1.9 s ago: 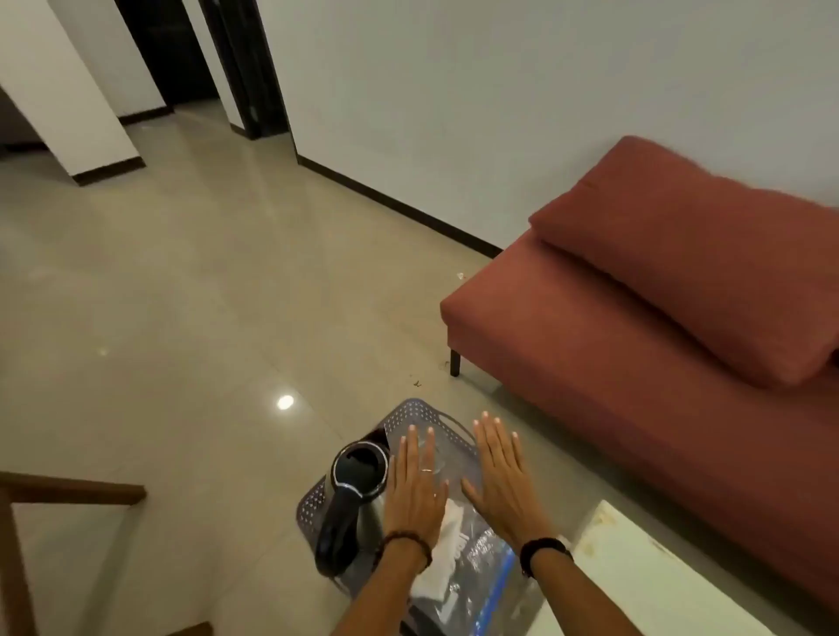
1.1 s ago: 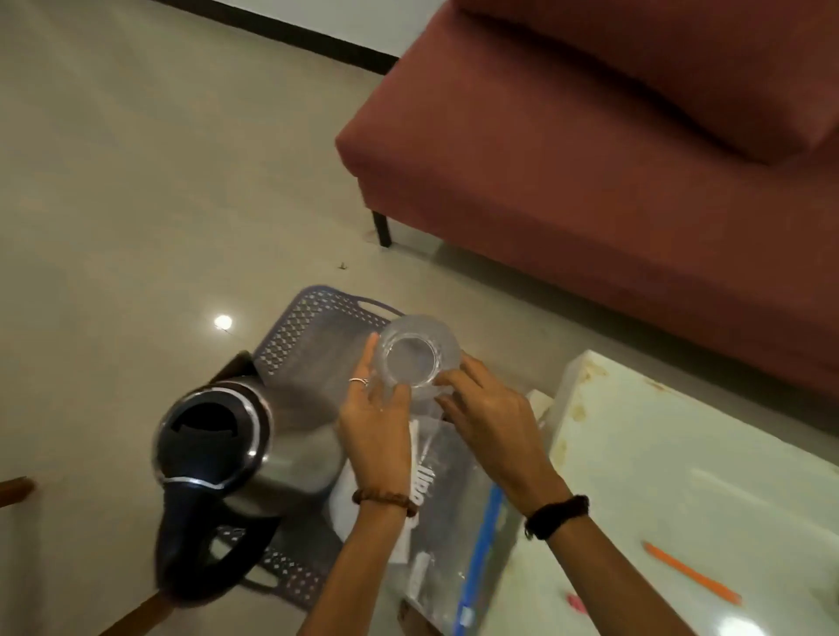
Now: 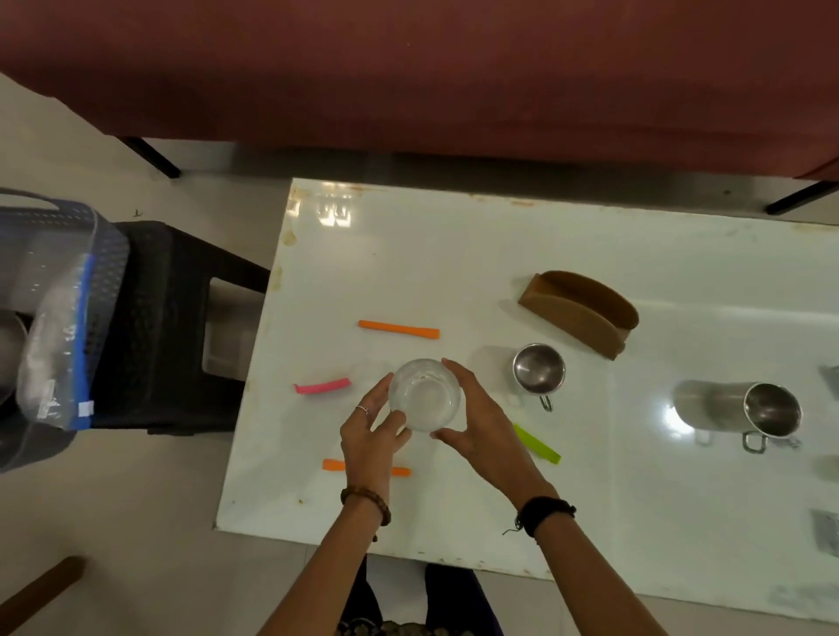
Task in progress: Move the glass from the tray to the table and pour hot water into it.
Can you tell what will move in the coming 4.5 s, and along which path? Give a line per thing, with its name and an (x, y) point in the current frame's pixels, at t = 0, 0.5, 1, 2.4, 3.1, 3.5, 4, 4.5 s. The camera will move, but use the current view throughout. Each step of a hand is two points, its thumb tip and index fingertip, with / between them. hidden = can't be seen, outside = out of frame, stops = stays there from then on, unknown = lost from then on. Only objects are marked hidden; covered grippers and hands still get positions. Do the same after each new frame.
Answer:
steel electric kettle with black handle: (9, 357) (9, 357) (9, 357) (162, 424) (506, 495) (498, 485) (502, 490) (514, 498)
left hand: (407, 409)/(392, 375) (349, 416)/(348, 393) outside (27, 524)/(0, 493) (424, 432)/(378, 370) (425, 432)/(405, 359) (429, 433)/(408, 362) (432, 440)/(409, 366)
right hand: (427, 430)/(444, 360) (418, 434)/(419, 373) outside outside (508, 576)/outside (483, 544)/(522, 605) (460, 531)/(487, 575) (464, 528)/(487, 560)

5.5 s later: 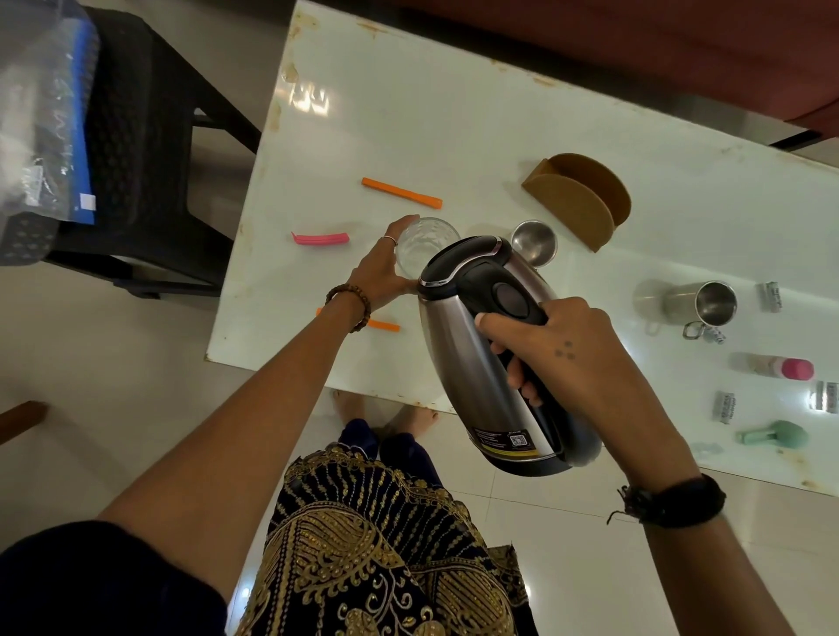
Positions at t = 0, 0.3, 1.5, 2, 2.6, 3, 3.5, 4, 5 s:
right hand: (482, 319)/(495, 354) (476, 316)/(490, 350) (482, 314)/(495, 346) (481, 318)/(495, 348) (481, 313)/(495, 345) (481, 306)/(491, 339) (482, 309)/(492, 342) (478, 306)/(492, 342) (477, 301)/(488, 335)

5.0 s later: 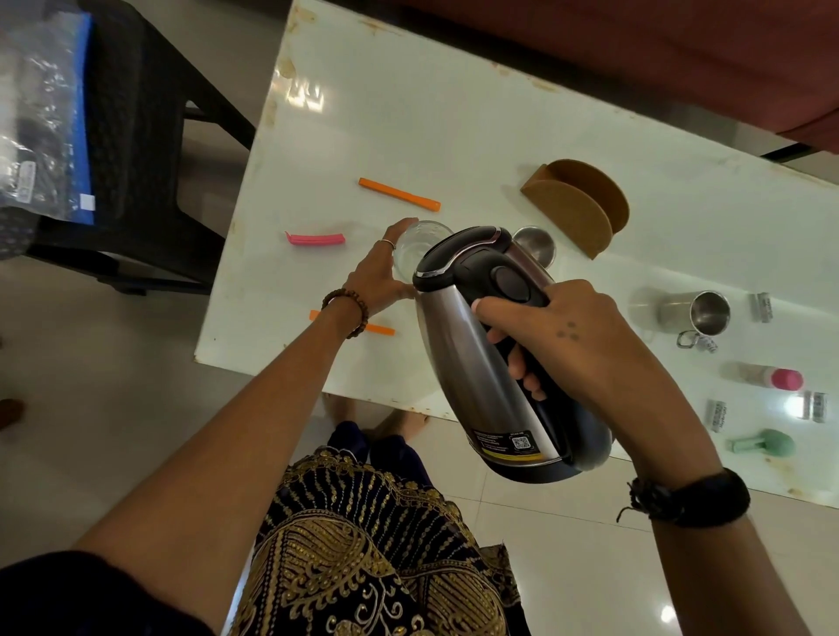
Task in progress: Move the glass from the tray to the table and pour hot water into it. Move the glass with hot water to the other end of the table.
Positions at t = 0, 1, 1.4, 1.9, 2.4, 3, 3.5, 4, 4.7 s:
steel electric kettle with black handle: (499, 349) (498, 348) (499, 349) (500, 346) (478, 337) outside outside outside outside
left hand: (428, 291)/(415, 228) (432, 292)/(415, 227) (429, 295)/(415, 227) (428, 293)/(416, 226) (424, 287)/(410, 219) outside outside outside outside
right hand: (479, 309)/(489, 344) (473, 303)/(484, 341) (475, 304)/(484, 339) (473, 298)/(484, 336) (476, 322)/(492, 362) outside outside outside outside

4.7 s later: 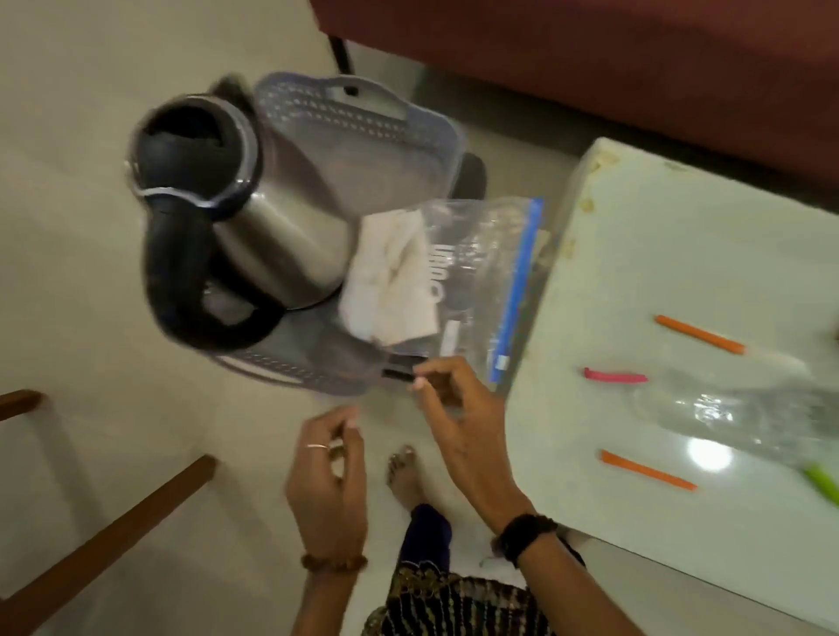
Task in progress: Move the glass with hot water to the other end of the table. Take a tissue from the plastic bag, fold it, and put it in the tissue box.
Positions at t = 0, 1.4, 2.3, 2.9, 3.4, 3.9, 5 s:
clear drinking glass: (787, 422) outside outside outside outside stops
clear plastic bag with blue zipper: (443, 282) (443, 282) (443, 282) (443, 282) (443, 282) (443, 282) outside
left hand: (350, 418)/(361, 411) outside outside outside outside (536, 364)/(530, 283) outside
right hand: (413, 379)/(413, 375) outside outside outside outside (548, 344)/(525, 284) outside

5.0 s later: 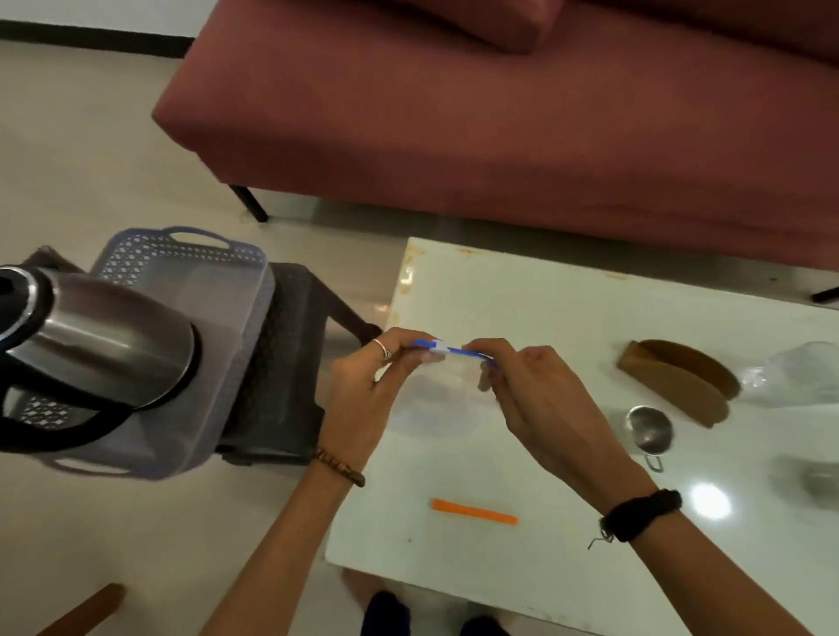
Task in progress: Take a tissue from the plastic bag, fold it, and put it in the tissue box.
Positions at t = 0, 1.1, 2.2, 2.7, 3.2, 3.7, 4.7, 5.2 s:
clear plastic bag with blue zipper: (443, 387) (563, 442) (608, 434) (579, 421) (597, 463) (551, 474) (505, 448) (496, 461)
white paper tissue: hidden hidden hidden hidden (577, 483) (556, 493) (598, 483) (652, 500)
left hand: (430, 350)/(436, 341) (532, 410)/(553, 420) (593, 428)/(600, 442) (499, 405)/(529, 411) (522, 426)/(518, 408) (479, 430)/(484, 421) (425, 410)/(418, 408) (430, 432)/(411, 422)
right hand: (491, 373)/(464, 349) (581, 393)/(591, 386) (630, 432)/(612, 408) (636, 437)/(631, 424) (677, 490)/(652, 485) (574, 492)/(567, 503) (638, 478)/(643, 489) (691, 491)/(680, 478)

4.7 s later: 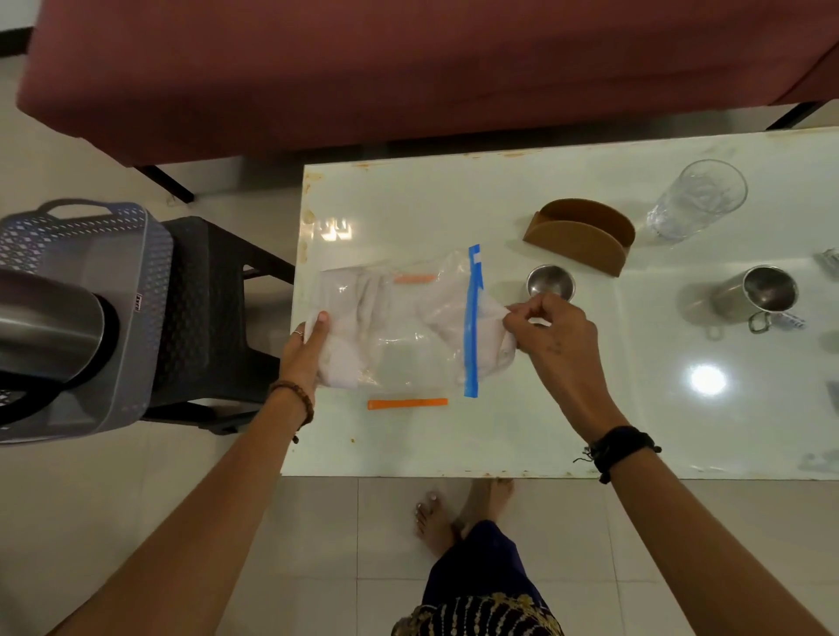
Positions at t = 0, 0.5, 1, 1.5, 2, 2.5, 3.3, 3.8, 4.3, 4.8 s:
clear plastic bag with blue zipper: (397, 325) (402, 346) (372, 352) stops
white paper tissue: (472, 328) (518, 328) (457, 329) (448, 331) (449, 334) (440, 331) (429, 336) (521, 333) (603, 257) (595, 243)
left hand: (323, 313)/(327, 317) (348, 339)/(333, 336) (384, 301)/(442, 291) (392, 291)/(437, 272) (404, 296)/(439, 287) (372, 296)/(409, 280) (406, 293)/(444, 282) (434, 329)/(501, 304) (565, 248)/(570, 238) (602, 257)/(614, 226)
right hand: (505, 313)/(513, 322) (555, 312)/(533, 298) (501, 320)/(483, 302) (443, 363)/(460, 304) (488, 319)/(470, 340) (492, 324)/(480, 311) (462, 351)/(447, 302) (559, 348)/(558, 304) (655, 202)/(605, 202) (617, 233)/(587, 224)

